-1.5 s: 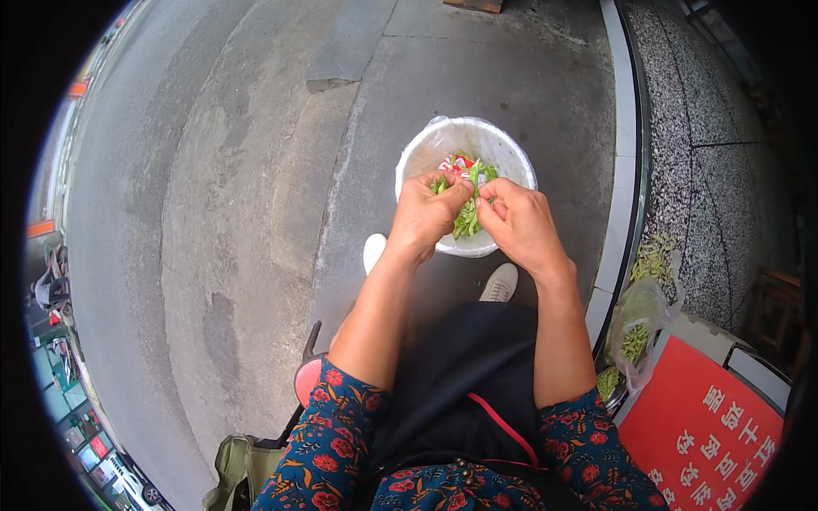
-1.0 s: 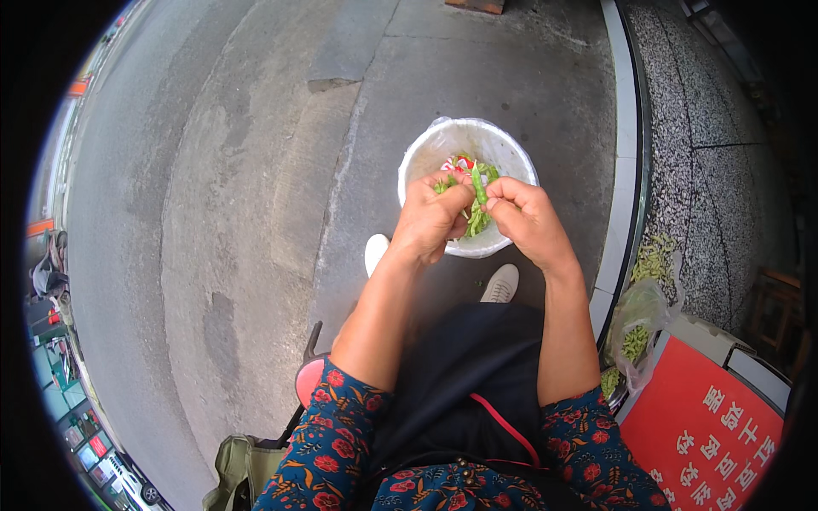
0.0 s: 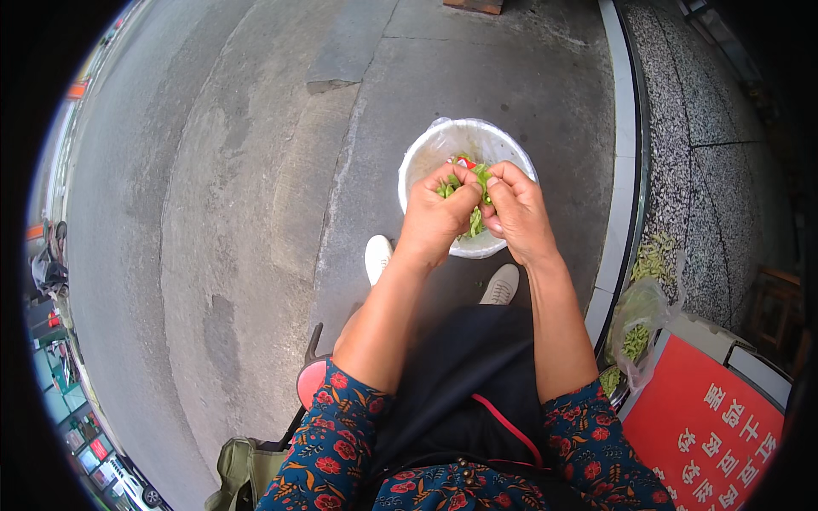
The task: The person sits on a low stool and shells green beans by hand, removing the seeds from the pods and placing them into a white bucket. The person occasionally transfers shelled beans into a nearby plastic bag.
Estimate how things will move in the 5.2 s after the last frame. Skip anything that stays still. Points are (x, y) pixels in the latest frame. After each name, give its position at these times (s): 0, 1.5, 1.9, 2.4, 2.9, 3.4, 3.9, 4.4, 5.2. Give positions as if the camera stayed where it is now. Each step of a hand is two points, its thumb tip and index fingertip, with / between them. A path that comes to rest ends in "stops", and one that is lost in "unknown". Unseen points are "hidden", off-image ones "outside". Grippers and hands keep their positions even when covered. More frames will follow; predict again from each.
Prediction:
bunch of green bean pods: (446, 189) (447, 207) (453, 214) (438, 188) (437, 189) (447, 194) (444, 191) (428, 185) (446, 191)
green bean pod: hidden (458, 185) (464, 200) (471, 181) (466, 181) (486, 182) (481, 182) (470, 180) (489, 179)
left hand: (479, 187)/(478, 189) (437, 155)/(484, 168) (449, 160)/(488, 173) (470, 178)/(470, 185) (464, 181)/(467, 185) (485, 188)/(481, 194) (476, 182)/(476, 189) (458, 172)/(460, 177) (482, 185)/(479, 194)
right hand: (491, 182)/(483, 190) (497, 187)/(485, 190) (476, 199)/(472, 202) (488, 190)/(494, 189) (477, 194)/(488, 197) (482, 181)/(483, 186) (491, 170)/(484, 186) (493, 168)/(469, 175) (501, 163)/(487, 174)

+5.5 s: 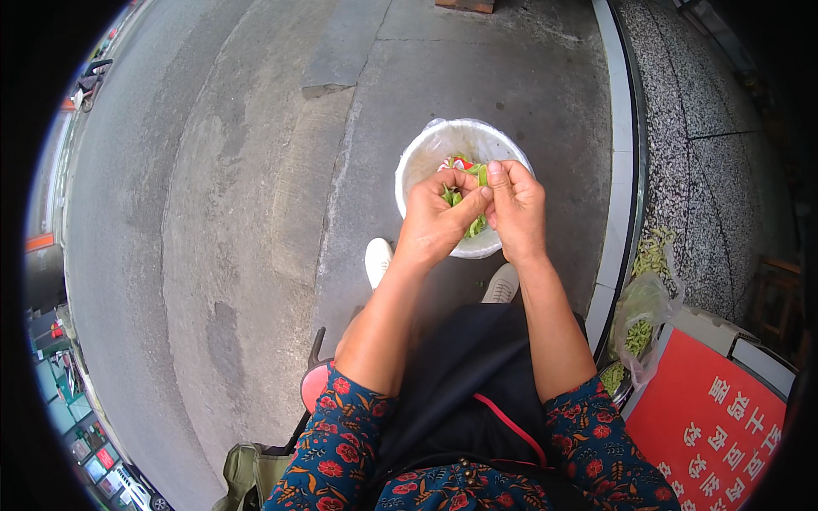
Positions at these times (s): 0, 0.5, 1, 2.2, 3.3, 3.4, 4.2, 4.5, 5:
bunch of green bean pods: (450, 197) (441, 193) (449, 199) (440, 205) (437, 191) (436, 189) (441, 193) (437, 191) (422, 185)
green bean pod: hidden hidden hidden (449, 195) (478, 191) (475, 186) (471, 181) (474, 185) (487, 194)
left hand: (487, 193)/(480, 197) (471, 186)/(468, 192) (481, 200)/(477, 203) (437, 156)/(464, 177) (473, 190)/(471, 194) (470, 184)/(469, 189) (476, 184)/(472, 189) (468, 184)/(468, 189) (454, 175)/(450, 180)
right hand: (492, 163)/(482, 177) (482, 172)/(469, 186) (481, 178)/(473, 190) (469, 198)/(467, 190) (488, 185)/(490, 193) (483, 186)/(486, 203) (478, 174)/(462, 192) (480, 174)/(466, 191) (493, 204)/(472, 192)

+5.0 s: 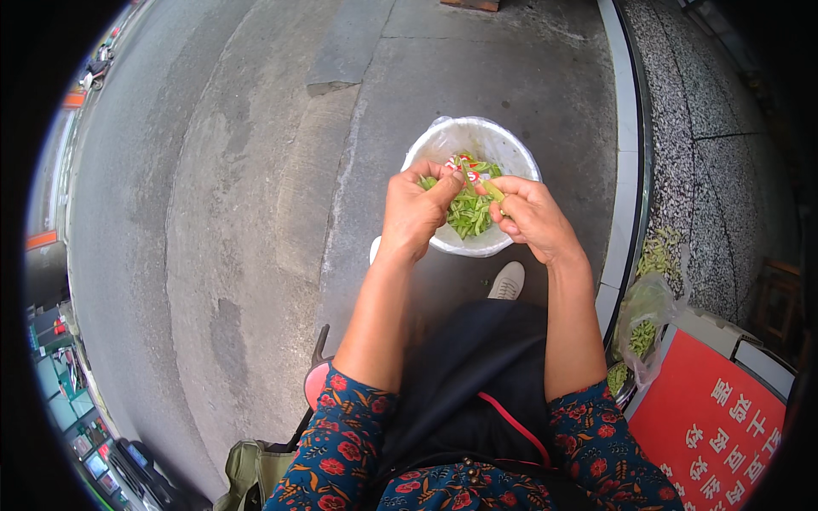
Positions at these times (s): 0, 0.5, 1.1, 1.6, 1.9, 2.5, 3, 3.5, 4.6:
bunch of green bean pods: (428, 183) (432, 185) (451, 212) (448, 216) (437, 187) (436, 182) (436, 183) (441, 182) (437, 187)
handful of shelled green beans: hidden (526, 216) (530, 209) (534, 204) (536, 200) hidden hidden hidden hidden
green bean pod: (493, 192) (478, 171) hidden hidden hidden hidden hidden hidden hidden
green bean pod: hidden hidden (458, 196) (477, 190) (475, 179) (474, 185) stops
left hand: (460, 173)/(456, 178) (467, 170)/(468, 170) (440, 158)/(476, 162) (466, 173)/(470, 201) (470, 176)/(469, 186) (464, 176)/(464, 186) (460, 183)/(462, 189) (470, 180)/(468, 185) (471, 182)/(468, 188)
right hand: (500, 201)/(478, 190) (515, 198)/(487, 181) (468, 200)/(468, 205) (494, 194)/(493, 192) (500, 190)/(498, 188) (485, 193)/(496, 195) (479, 196)/(487, 197) (484, 176)/(481, 198) (484, 179)/(485, 205)

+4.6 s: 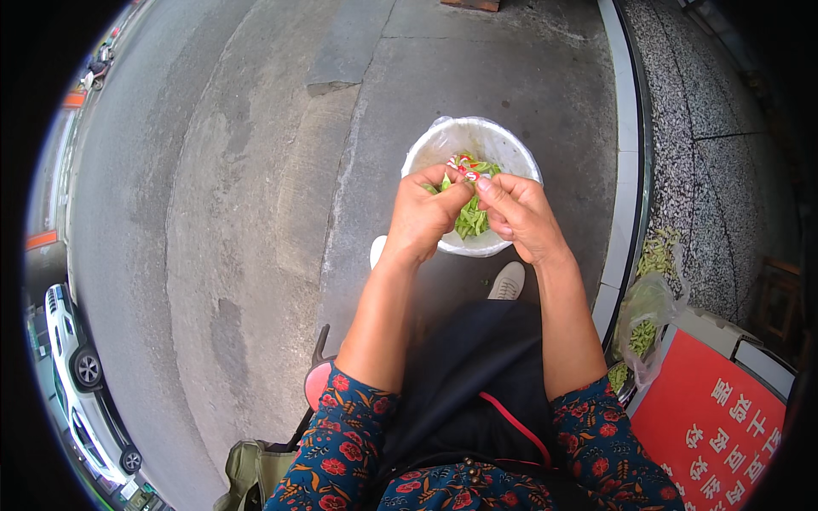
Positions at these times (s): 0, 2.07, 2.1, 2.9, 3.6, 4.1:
bunch of green bean pods: (437, 188) (415, 201) (411, 201) (439, 194) (453, 189) (449, 182)
green bean pod: hidden hidden hidden (465, 205) (483, 187) (488, 184)
left hand: (471, 182)/(468, 189) (443, 182)/(446, 194) (441, 186)/(441, 195) (468, 204)/(461, 216) (483, 194)/(481, 198) (483, 179)/(485, 180)
right hand: (484, 179)/(485, 206) (464, 195)/(470, 198) (459, 198)/(465, 201) (462, 217)/(471, 226) (481, 189)/(484, 211) (499, 185)/(489, 186)

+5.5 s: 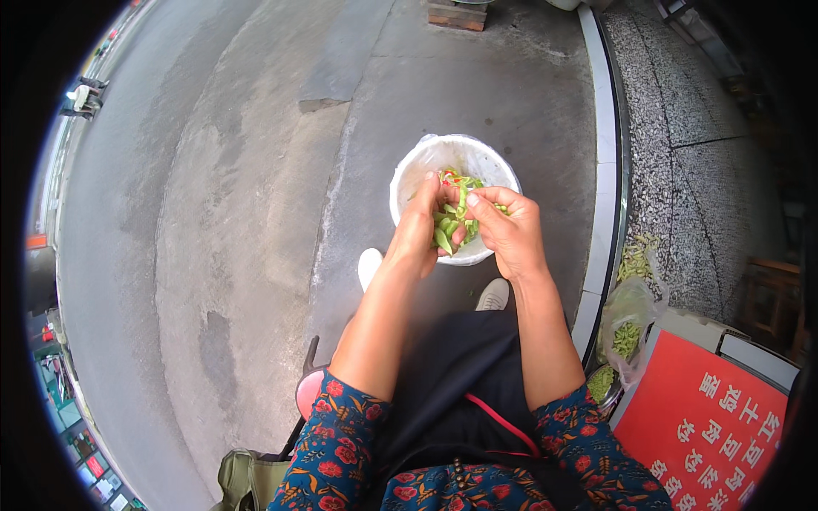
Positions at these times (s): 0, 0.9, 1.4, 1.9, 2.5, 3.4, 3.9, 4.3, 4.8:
bunch of green bean pods: (445, 230) (435, 208) (439, 211) (440, 229) (437, 237) (437, 212) (434, 222) (438, 225) (429, 233)
green bean pod: hidden hidden hidden hidden hidden hidden hidden (444, 201) (470, 205)
left hand: (433, 174)/(467, 199) (460, 203)/(458, 199) (463, 197)/(461, 202) (454, 196)/(461, 205) (462, 196)/(460, 212) (466, 207)/(463, 201) (425, 169)/(463, 181) (422, 170)/(467, 180) (452, 191)/(457, 189)
right hand: (472, 199)/(465, 198) (483, 185)/(477, 186) (479, 195)/(477, 196) (478, 200)/(474, 203) (471, 205)/(467, 194) (516, 179)/(495, 192) (506, 179)/(478, 191) (474, 198)/(462, 194) (487, 199)/(482, 201)

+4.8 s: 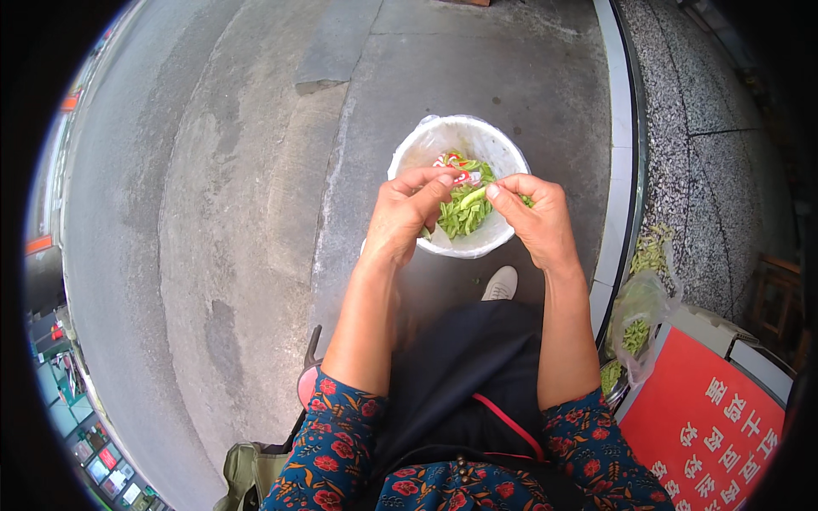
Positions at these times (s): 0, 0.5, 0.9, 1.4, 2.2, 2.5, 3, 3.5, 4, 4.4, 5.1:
bunch of green bean pods: (427, 227) (439, 229) (435, 205) (436, 201) (450, 212) (429, 206) hidden hidden hidden hidden hidden
handful of shelled green beans: (525, 201) (501, 206) hidden hidden (491, 217) (492, 207) (512, 193) (523, 186) (542, 201) (537, 205) (516, 203)
green bean pod: (473, 197) (467, 183) (467, 196) (470, 187) (473, 190) (459, 181) (418, 164) (426, 166) stops
left hand: (452, 181)/(459, 178) (463, 184)/(464, 190) (465, 198)/(464, 198) (466, 195)/(466, 200) (466, 192)/(458, 194) (452, 182)/(447, 187) (410, 161)/(414, 170) (420, 166)/(423, 173) stops
right hand: (492, 190)/(486, 192) (470, 198)/(467, 210) (476, 209)/(480, 230) (476, 183)/(472, 203) (485, 198)/(471, 192) (505, 168)/(472, 188) (544, 163)/(506, 145) (562, 159)/(522, 139) (572, 163)/(548, 149) (561, 165)/(541, 157) (512, 187)/(496, 148)

